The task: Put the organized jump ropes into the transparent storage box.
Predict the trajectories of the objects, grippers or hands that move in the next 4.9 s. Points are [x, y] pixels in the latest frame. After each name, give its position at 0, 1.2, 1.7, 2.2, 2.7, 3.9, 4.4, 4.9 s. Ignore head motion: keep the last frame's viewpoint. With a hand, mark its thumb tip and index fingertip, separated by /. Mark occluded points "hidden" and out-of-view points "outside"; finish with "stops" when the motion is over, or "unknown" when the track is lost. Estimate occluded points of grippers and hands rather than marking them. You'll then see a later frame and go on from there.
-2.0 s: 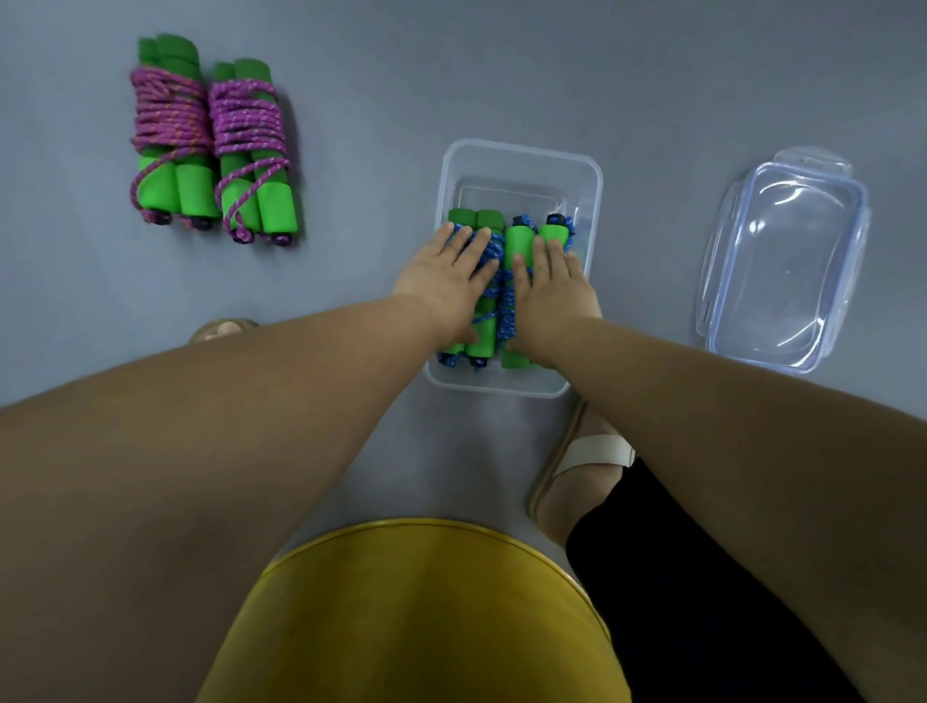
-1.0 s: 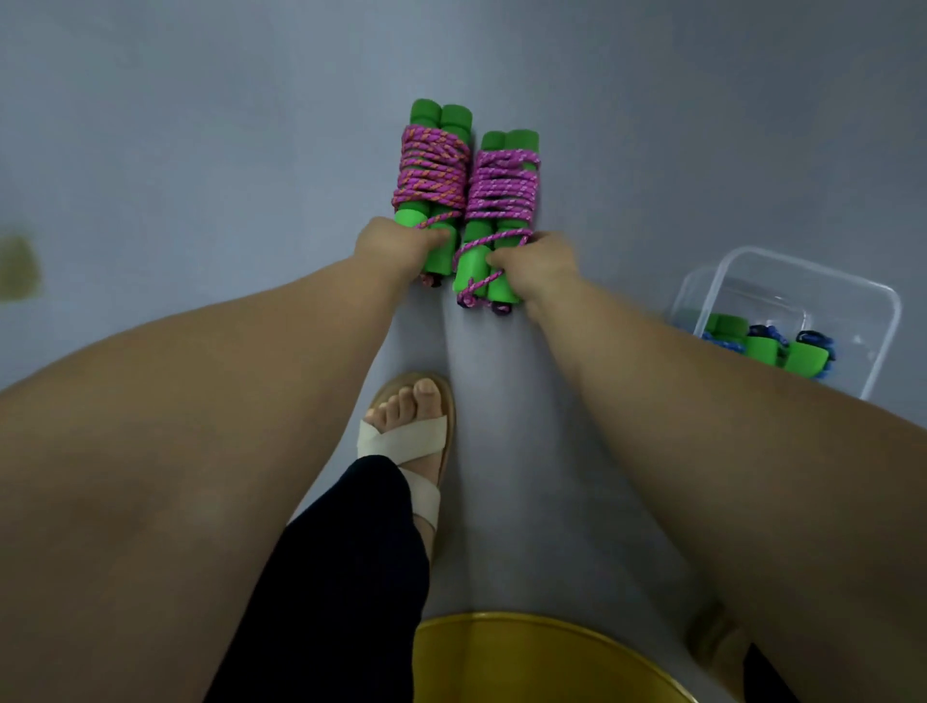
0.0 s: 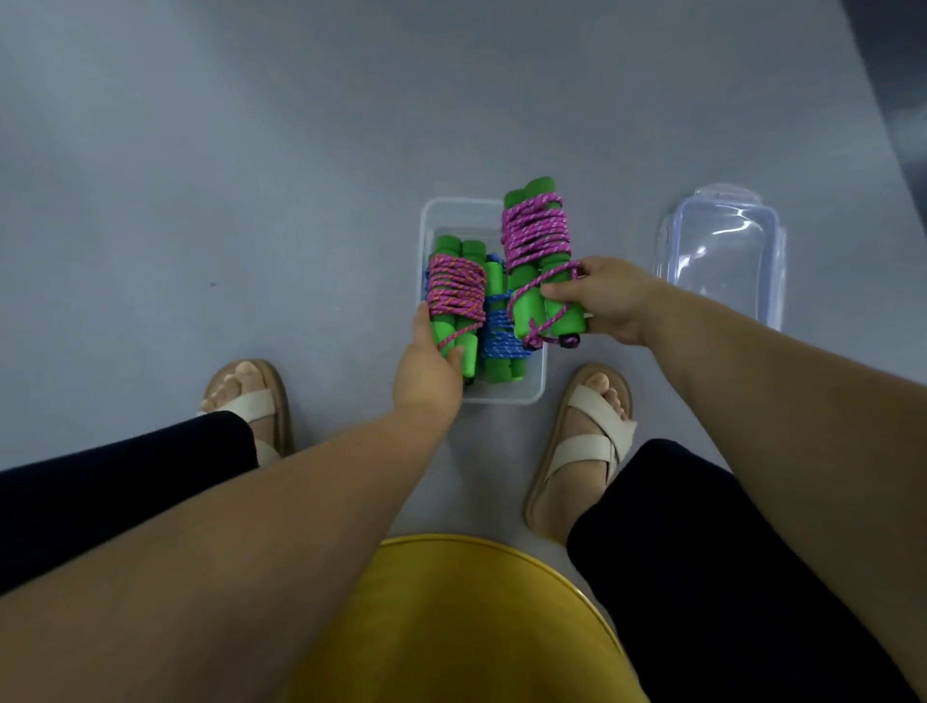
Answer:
purple jump rope with green handles: [540, 254] [526, 286] [534, 280] [527, 287] [500, 325] [512, 309] stops
clear lid with blue rim: [723, 268] [723, 268] [723, 268] [723, 268] [723, 268] [723, 268] [719, 281] [700, 269]
left hand: [456, 342]/[422, 305] [471, 319]/[464, 253] [486, 279]/[474, 212] [543, 291]/[519, 298] [461, 347]/[467, 272] [534, 317]/[540, 267] [672, 331]/[647, 315] [651, 287]/[650, 284]
right hand: [540, 296]/[537, 290] [530, 322]/[532, 308] [555, 294]/[542, 274] [525, 227]/[543, 199] [504, 298]/[517, 229] [587, 306]/[591, 281] [734, 356]/[775, 377] [699, 358]/[700, 358]

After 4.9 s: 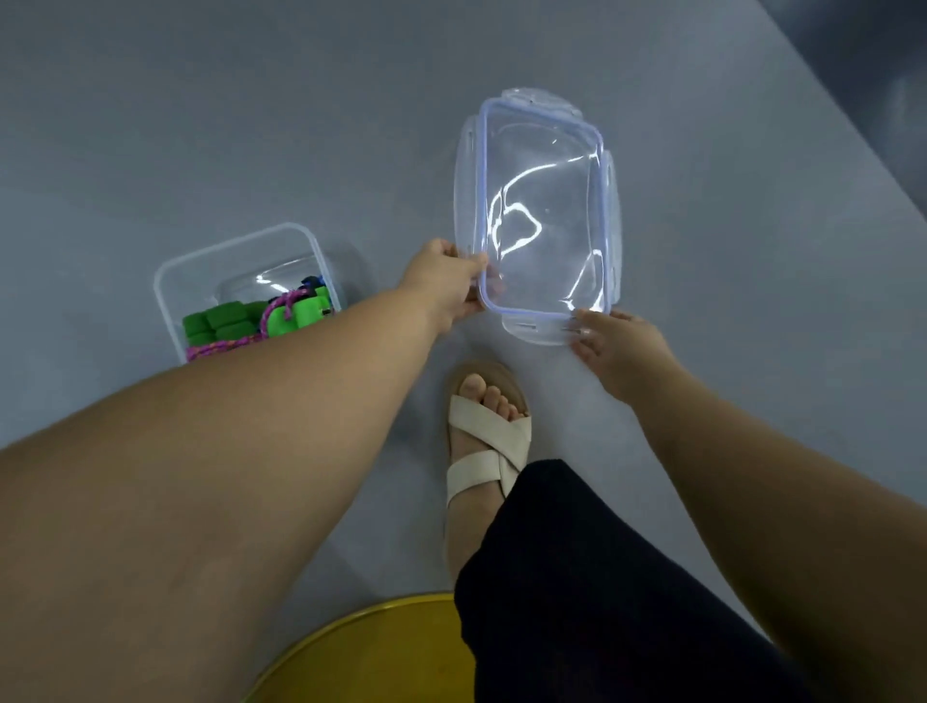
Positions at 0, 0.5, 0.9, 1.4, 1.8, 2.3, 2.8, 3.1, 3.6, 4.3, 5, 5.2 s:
pink-orange jump rope with green handles: [223, 341] [223, 341] [223, 341] [223, 341] [223, 341] [223, 341] [223, 341] [225, 383] [226, 328] [222, 317] stops
purple jump rope with green handles: [300, 313] [300, 313] [300, 313] [300, 313] [300, 313] [300, 313] [300, 313] [313, 389] [289, 385] [289, 374] stops
clear lid with blue rim: [540, 215] [241, 287] [288, 362] [281, 355] [287, 350] [282, 354] [291, 352] [287, 355] [280, 343] [279, 335] [278, 336] [270, 338]
transparent storage box: [249, 307] [249, 307] [249, 307] [249, 307] [249, 307] [249, 307] [253, 368] [248, 373] [249, 358] [244, 353] [243, 354] [235, 356]
left hand: [482, 261]/[475, 261] [155, 349]/[161, 351] [230, 427]/[193, 438] [223, 403]/[159, 330] [299, 412]/[190, 327] [305, 408]/[197, 320] [305, 405]/[195, 321] [289, 417]/[158, 379] [197, 373]/[169, 393] [146, 375]/[164, 366] [154, 375]/[161, 382] [136, 382]/[130, 377]
right hand: [576, 318]/[578, 316] [319, 269]/[324, 267] [325, 359]/[366, 357] [324, 337]/[367, 313] [332, 334]/[385, 277] [259, 281]/[254, 206] [216, 287]/[225, 222] [213, 287]/[224, 225] [312, 274]/[374, 248] [319, 277]/[385, 265] [320, 279]/[382, 281] [313, 276]/[365, 284]

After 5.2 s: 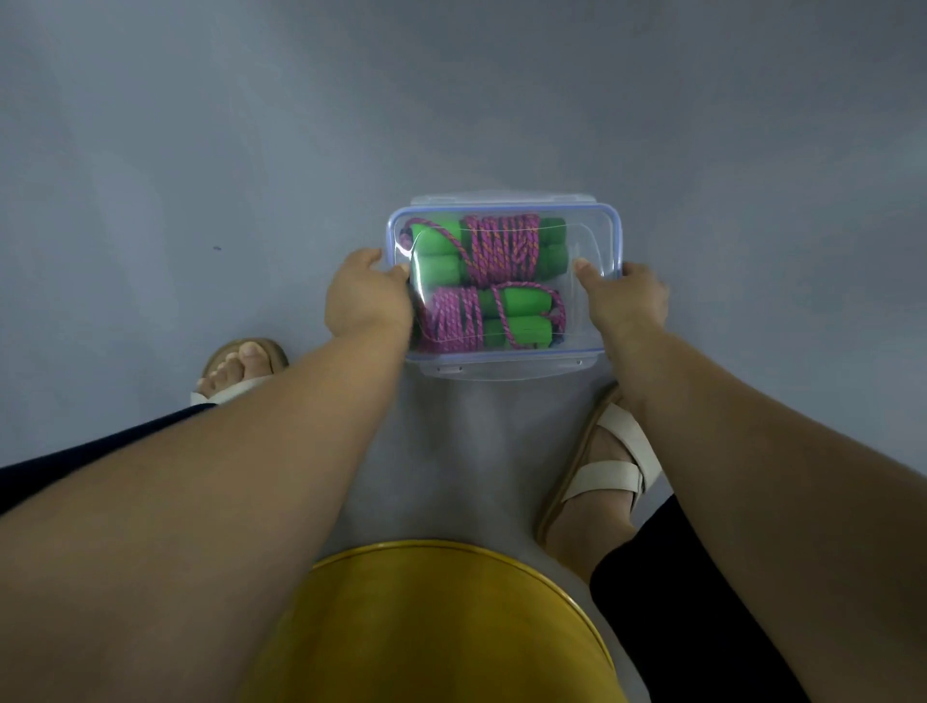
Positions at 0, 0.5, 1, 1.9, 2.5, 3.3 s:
pink-orange jump rope with green handles: [492, 249] [492, 249] [490, 266] [497, 302] [498, 303] [337, 49]
purple jump rope with green handles: [479, 317] [479, 317] [503, 326] [550, 328] [555, 330] [413, 63]
clear lid with blue rim: [504, 283] [500, 281] [513, 281] [531, 293] [534, 293] [371, 31]
transparent storage box: [504, 290] [499, 288] [512, 286] [530, 299] [533, 299] [370, 37]
left hand: [398, 267]/[380, 257] [514, 342]/[423, 241] [509, 365]/[421, 303] [478, 283]/[441, 261] [479, 295]/[466, 279] [304, 77]/[304, 43]
right hand: [579, 253]/[599, 277] [596, 263]/[597, 272] [552, 323]/[560, 343] [583, 300]/[607, 302] [573, 298]/[580, 301] [439, 112]/[451, 74]

